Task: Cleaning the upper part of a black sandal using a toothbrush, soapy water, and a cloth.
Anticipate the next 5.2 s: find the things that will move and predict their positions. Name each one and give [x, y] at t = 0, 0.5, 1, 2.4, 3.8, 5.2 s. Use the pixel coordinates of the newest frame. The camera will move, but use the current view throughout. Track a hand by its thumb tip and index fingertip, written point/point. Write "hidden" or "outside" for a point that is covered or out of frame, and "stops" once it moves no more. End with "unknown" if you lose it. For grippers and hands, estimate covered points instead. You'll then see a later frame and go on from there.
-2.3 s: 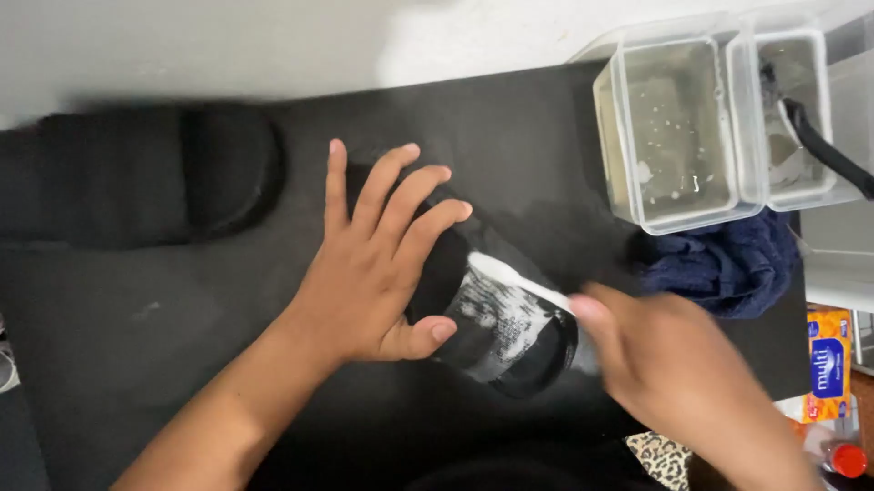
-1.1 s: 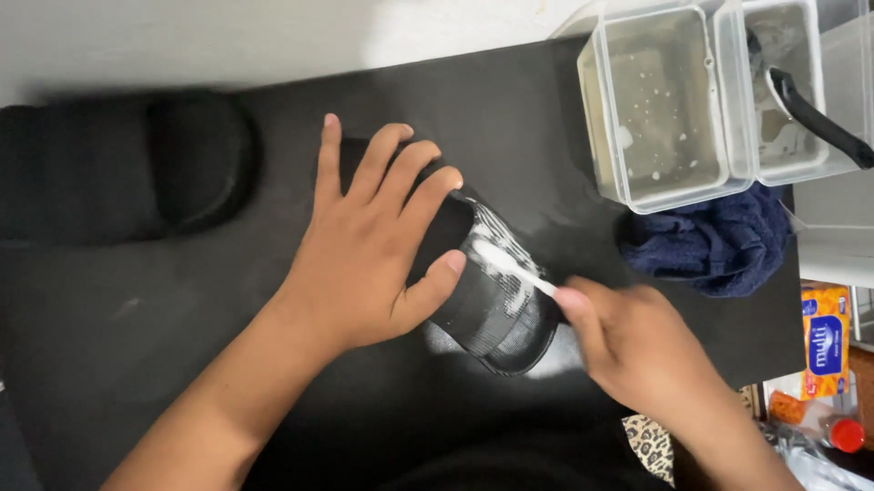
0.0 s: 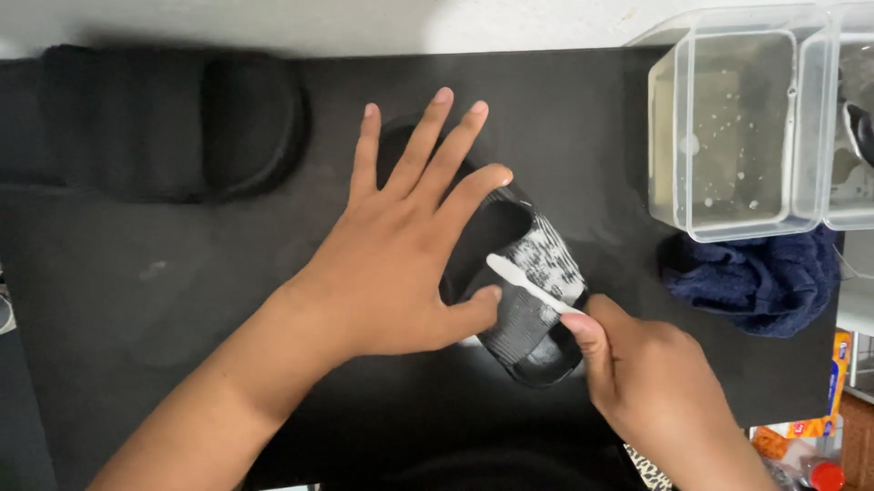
white and green toothbrush: [563, 308] [562, 310] [578, 327] outside outside [809, 255]
left hand: [498, 296]/[503, 184] [506, 301]/[504, 183] [504, 313]/[507, 180] [509, 323]/[513, 184] [507, 328]/[511, 186] [508, 316]/[510, 186]
right hand: [577, 326]/[606, 356] [572, 328]/[609, 358] [596, 343]/[626, 379] outside outside [818, 278]/[829, 262]

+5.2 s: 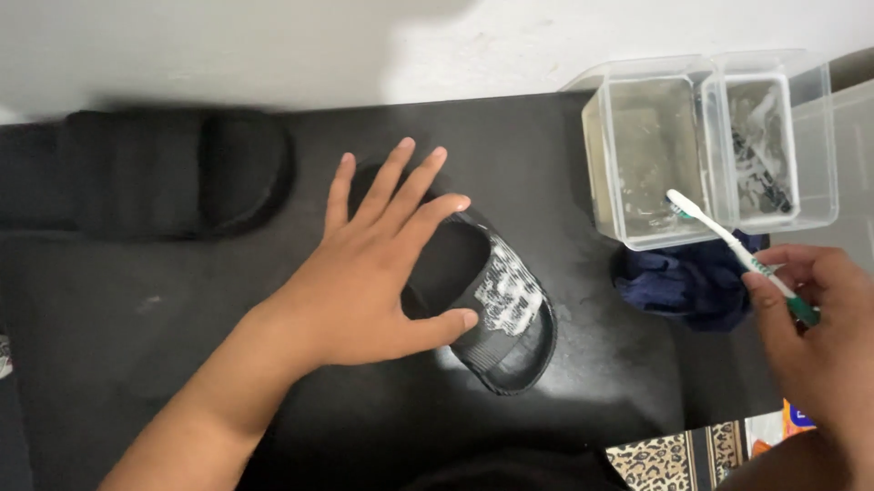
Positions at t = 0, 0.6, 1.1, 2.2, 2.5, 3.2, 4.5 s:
white and green toothbrush: [744, 256] [774, 260] [575, 339] [601, 340] [552, 338] [578, 295] [547, 334]
left hand: [473, 321]/[467, 207] [460, 324]/[461, 213] [473, 326]/[454, 201] [478, 350]/[456, 197] [468, 340]/[458, 196] stops
right hand: [754, 276]/[762, 261] [784, 277]/[778, 272] [588, 349]/[585, 351] [606, 346]/[600, 349] [558, 347]/[554, 343] [585, 299]/[581, 312] [550, 341]/[552, 348]

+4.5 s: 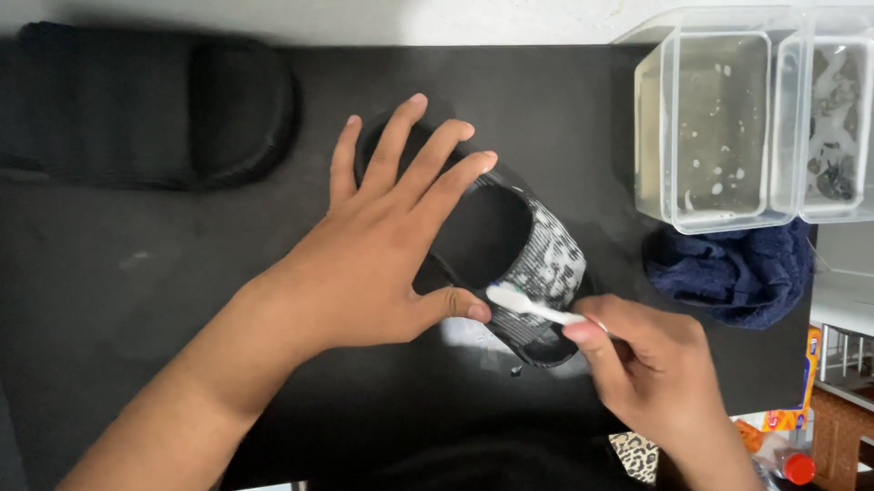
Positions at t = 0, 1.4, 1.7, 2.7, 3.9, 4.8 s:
white and green toothbrush: [571, 319] [599, 357] [590, 363] [608, 320] [596, 337] [547, 338]
left hand: [494, 318]/[489, 162] [501, 318]/[484, 159] [498, 319]/[485, 159] [503, 316]/[484, 158] [494, 315]/[483, 157] [483, 262]/[481, 158]
right hand: [574, 327]/[574, 334] [602, 365]/[599, 366] [594, 370]/[600, 373] [606, 322]/[605, 338] [590, 343]/[597, 358] [547, 346]/[566, 330]

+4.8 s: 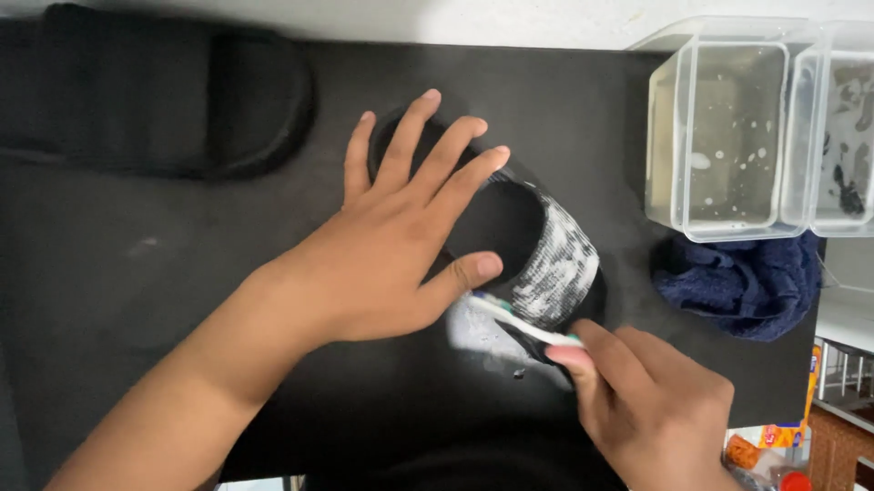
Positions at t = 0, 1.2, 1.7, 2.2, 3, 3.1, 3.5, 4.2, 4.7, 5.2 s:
white and green toothbrush: [557, 340] [585, 315] [573, 352] [550, 344] [576, 348] [612, 356] [605, 359] [631, 343] [594, 265] [622, 303]
left hand: [498, 260]/[499, 156] [489, 255]/[496, 154] [489, 251]/[496, 155] [492, 256]/[500, 155] [490, 253]/[503, 155] [493, 257]/[504, 157] [494, 258]/[504, 155] [476, 279]/[507, 179] [472, 284]/[509, 179] [481, 276]/[515, 174]
right hand: [556, 348]/[577, 332] [585, 321]/[587, 320] [573, 362]/[588, 365] [543, 354]/[563, 359] [567, 355]/[576, 354] [604, 360]/[598, 353] [603, 362]/[608, 390] [630, 347]/[636, 381] [600, 273]/[640, 325] [626, 308]/[654, 361]

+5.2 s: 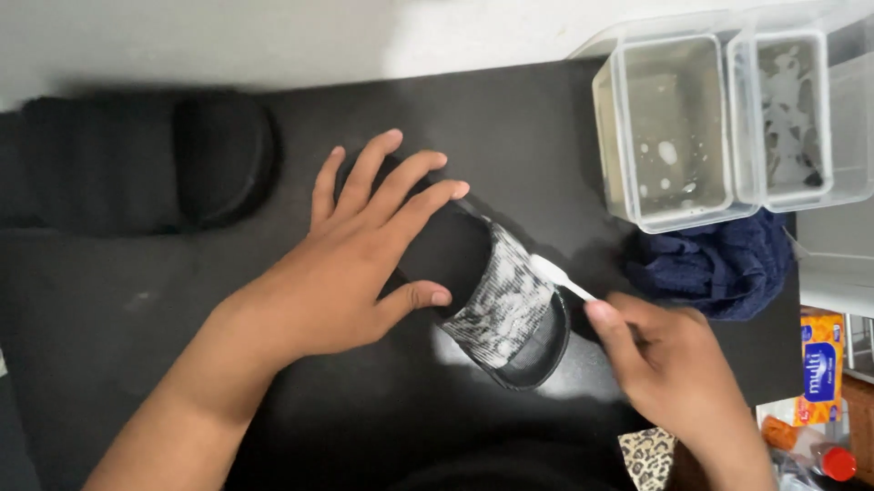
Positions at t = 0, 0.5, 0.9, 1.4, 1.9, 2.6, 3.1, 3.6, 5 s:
white and green toothbrush: [593, 301] [607, 329] [585, 327] [550, 328] [525, 349] [496, 384] [468, 369] [531, 334] [578, 292]
right hand: [596, 307]/[630, 355] [609, 332]/[658, 376] [588, 331]/[632, 363] [561, 333]/[602, 362] [555, 350]/[592, 381] [549, 385]/[594, 408] [515, 361]/[562, 388] [588, 344]/[602, 329] [583, 297]/[613, 348]

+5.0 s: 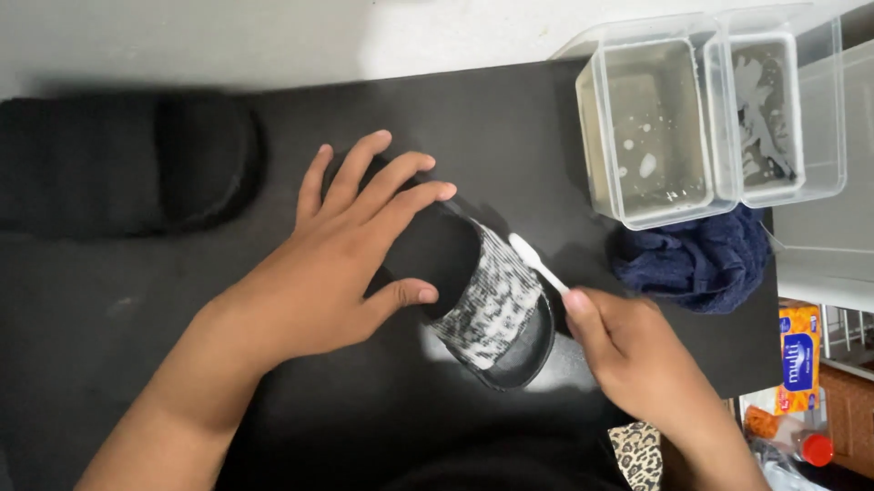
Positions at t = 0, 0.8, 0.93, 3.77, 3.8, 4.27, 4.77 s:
white and green toothbrush: [565, 291] [757, 175] [755, 161] stops
left hand: [431, 291]/[450, 198] [431, 289]/[448, 197] [430, 292]/[450, 198] [435, 288]/[454, 196] [435, 288]/[454, 197] [437, 290]/[455, 196] [421, 243]/[447, 199]
right hand: [571, 295]/[601, 345] [772, 168]/[777, 170] [790, 112]/[800, 121] unknown

